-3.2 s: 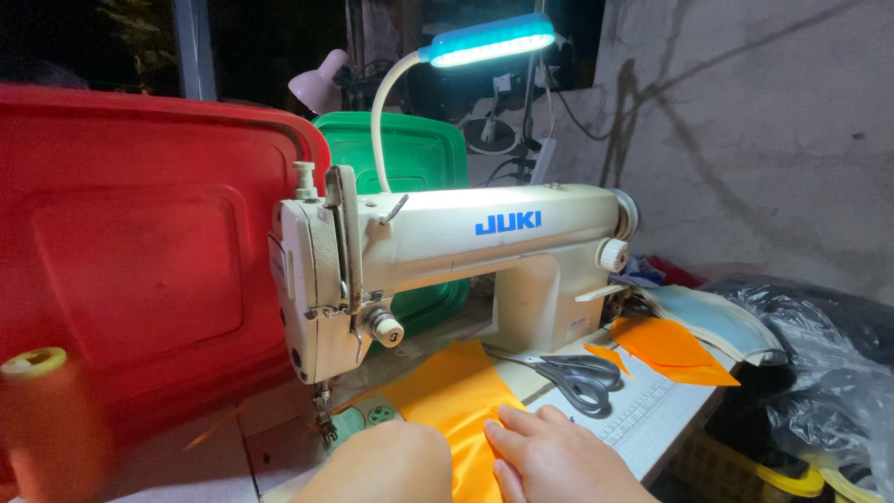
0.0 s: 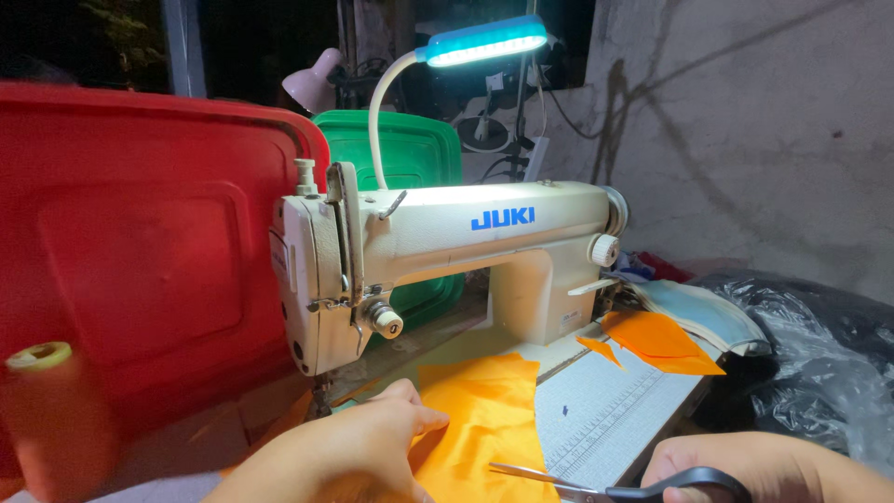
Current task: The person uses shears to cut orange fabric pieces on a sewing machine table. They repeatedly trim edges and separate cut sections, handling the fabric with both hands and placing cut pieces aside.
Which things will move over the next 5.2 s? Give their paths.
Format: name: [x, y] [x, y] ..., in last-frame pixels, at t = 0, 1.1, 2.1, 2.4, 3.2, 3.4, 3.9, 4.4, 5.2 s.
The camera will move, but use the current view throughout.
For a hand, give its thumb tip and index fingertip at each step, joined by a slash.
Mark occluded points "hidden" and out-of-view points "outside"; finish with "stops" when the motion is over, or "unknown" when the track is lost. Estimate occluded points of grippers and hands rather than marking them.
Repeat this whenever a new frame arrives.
black-handled shears: [608, 492] [559, 485] [548, 484] [547, 480] [630, 384] [582, 381] [544, 357] [525, 342] [508, 346]
large orange fabric with curved cutout: [447, 492] [447, 495] [456, 496] [460, 496] [455, 493] [440, 490] [217, 433] [240, 453] [240, 453]
orange fabric panel: [482, 408] [484, 407] [506, 414] [500, 408] [506, 424] [503, 424] stops
left hand: outside/[441, 433] outside/[444, 438] outside/[465, 450] outside/[468, 457] outside/[469, 440] [400, 495]/[452, 434] [437, 501]/[425, 476] outside/[510, 495] [508, 493]/[505, 480]
right hand: [696, 502]/outside [614, 485]/outside [588, 489]/[639, 502] [587, 483]/outside [663, 454]/[669, 427] [594, 432]/[620, 417] [548, 400]/[563, 370] [536, 387]/[547, 356] [537, 343]/[530, 335]

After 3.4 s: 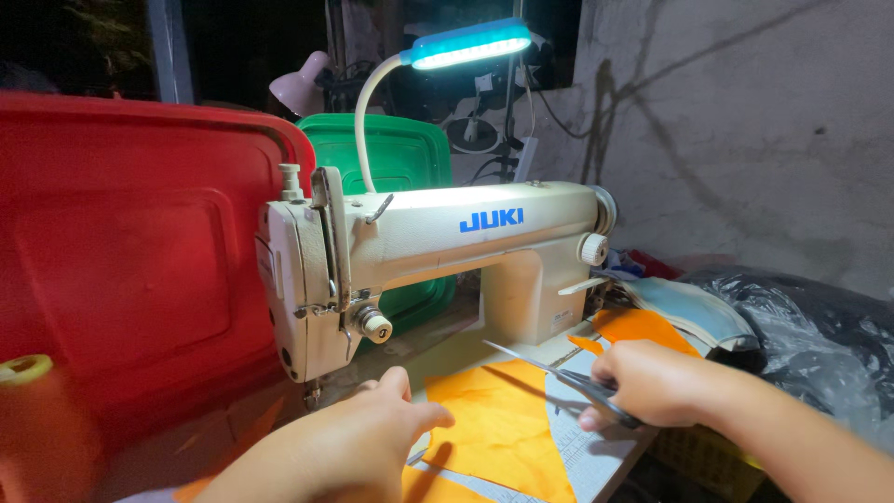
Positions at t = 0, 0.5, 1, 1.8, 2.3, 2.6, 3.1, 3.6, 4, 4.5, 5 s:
black-handled shears: [570, 379] [532, 356] [514, 341] [490, 348] stops
large orange fabric with curved cutout: [433, 490] [205, 440] [221, 462] stops
orange fabric panel: [500, 426] [500, 426] [500, 426] [487, 420] [492, 419] [499, 418] [500, 415] [463, 436] [457, 389] stops
small orange fabric pattern piece: [640, 328] [640, 328] [640, 328] [640, 328] [640, 328] [633, 324] [630, 319] [494, 366] [491, 445] [479, 441] [476, 449]
left hand: [392, 498]/[443, 434] [429, 502]/[416, 478] outside/[503, 494] [501, 491]/[497, 478] [488, 478]/[486, 460] [491, 489]/[485, 468] [491, 490]/[485, 469] [421, 402]/[432, 391] [440, 422]/[431, 401] [436, 415]/[436, 408] [426, 425]/[430, 415]
right hand: [584, 429]/[610, 413] [539, 398]/[553, 367] [527, 385]/[538, 354] [527, 342]/[521, 334] [679, 362]/[670, 352] [653, 346]/[646, 333] [655, 316]/[652, 318] [544, 419]/[537, 395] [551, 399]/[540, 386] [512, 408]/[535, 419] [513, 414]/[515, 416]

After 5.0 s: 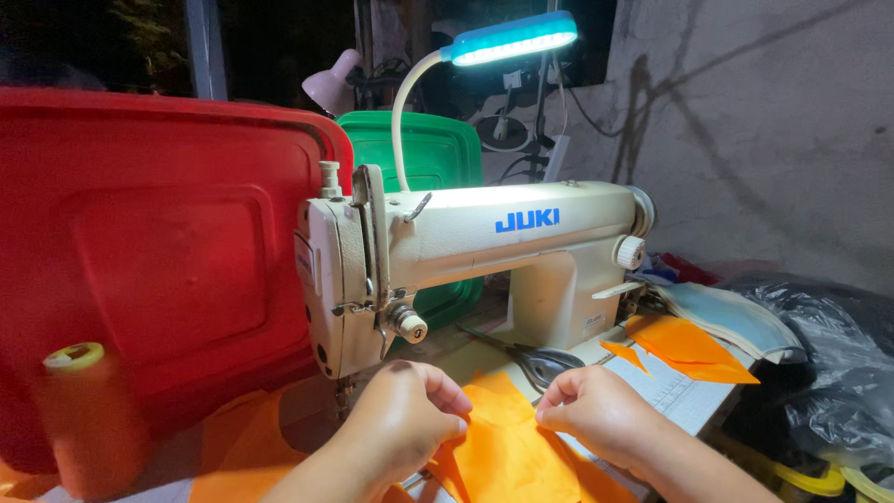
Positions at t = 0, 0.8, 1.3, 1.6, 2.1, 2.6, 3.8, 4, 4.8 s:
orange fabric panel: [496, 391] [496, 391] [496, 391] [496, 391] [496, 394] [533, 422] [509, 414] [509, 414] [535, 419]
small orange fabric pattern piece: [506, 454] [503, 460] [488, 466] [531, 458] [534, 454] [526, 468] [482, 463] [482, 463] [523, 467]
left hand: [457, 428]/[461, 418] [438, 442]/[439, 433] [440, 436]/[432, 429] [487, 466]/[496, 462] [492, 484]/[490, 482] [480, 454]/[503, 434] [450, 446]/[470, 427] [447, 452]/[469, 429] [482, 462]/[493, 448]
right hand: [543, 420]/[546, 422] [540, 423]/[540, 414] [525, 456]/[516, 446] [560, 382]/[548, 376] [548, 416]/[503, 399] [582, 404]/[552, 381] [506, 502]/[497, 457] [505, 501]/[502, 460] [552, 414]/[537, 381]

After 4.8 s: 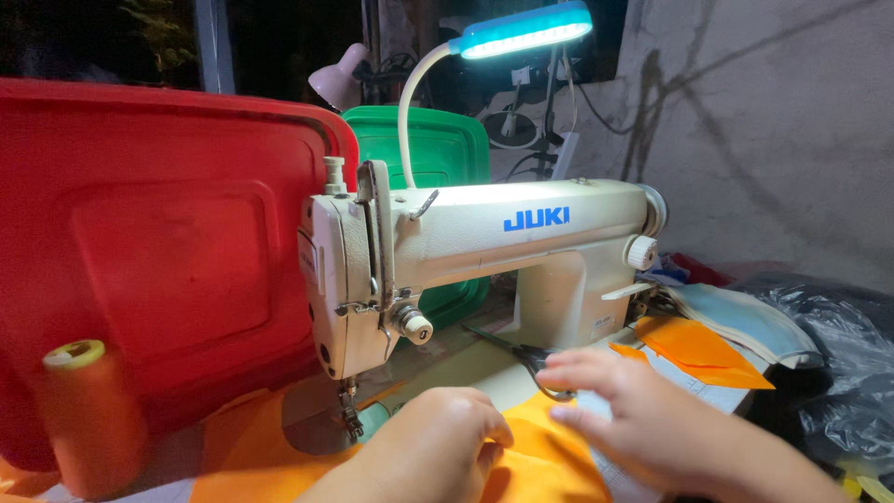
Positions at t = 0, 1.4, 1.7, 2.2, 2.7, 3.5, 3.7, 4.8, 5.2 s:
black-handled shears: [529, 356] [550, 373] [551, 366] [551, 366] [551, 368] [551, 372] [550, 371] outside outside
orange fabric panel: [545, 426] [551, 430] [555, 426] [540, 426] [547, 430] [554, 430] [551, 428] [569, 456] [567, 455]
small orange fabric pattern piece: [531, 472] [558, 477] [561, 475] [554, 459] [562, 470] [563, 477] [566, 475] outside outside
left hand: [489, 466]/[500, 453] outside outside [511, 499]/[534, 492] outside outside outside outside/[563, 502] outside
right hand: [560, 419]/[544, 384] [582, 399]/[571, 371] [588, 376]/[560, 362] [557, 424]/[536, 410] [556, 426]/[535, 412] [582, 390]/[570, 374] [584, 394]/[576, 376] outside unknown

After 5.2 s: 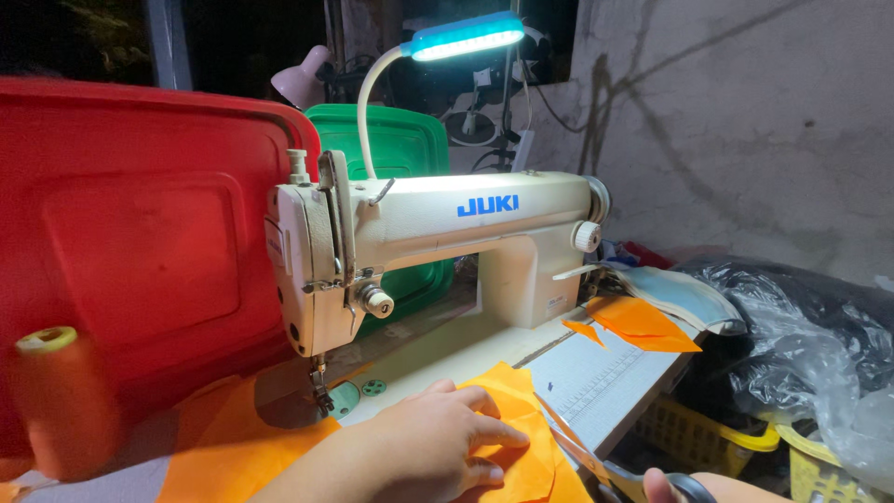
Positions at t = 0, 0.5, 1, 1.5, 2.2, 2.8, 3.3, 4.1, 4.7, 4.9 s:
black-handled shears: [622, 477] [589, 466] [621, 455] [654, 443] [673, 454] [602, 427] [583, 419] stops

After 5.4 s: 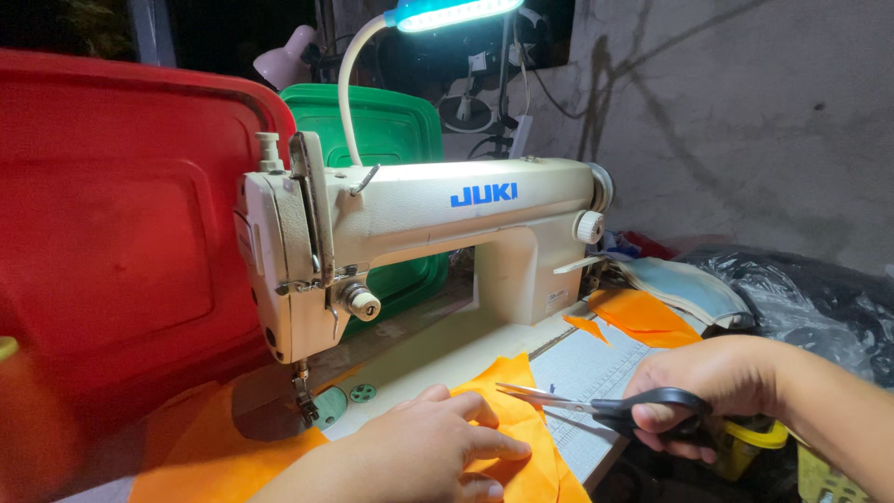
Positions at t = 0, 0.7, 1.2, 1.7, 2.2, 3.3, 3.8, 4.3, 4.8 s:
black-handled shears: [596, 409] [582, 409] [577, 410] [590, 403] [590, 385] [564, 389] [557, 388] stops
right hand: [643, 420]/[666, 448] [623, 419]/[651, 447] [617, 419]/[650, 448] [635, 413]/[658, 435] [637, 395]/[656, 407] [608, 411]/[625, 411] [592, 409]/[616, 414] [587, 413]/[614, 411] [587, 422]/[605, 415]

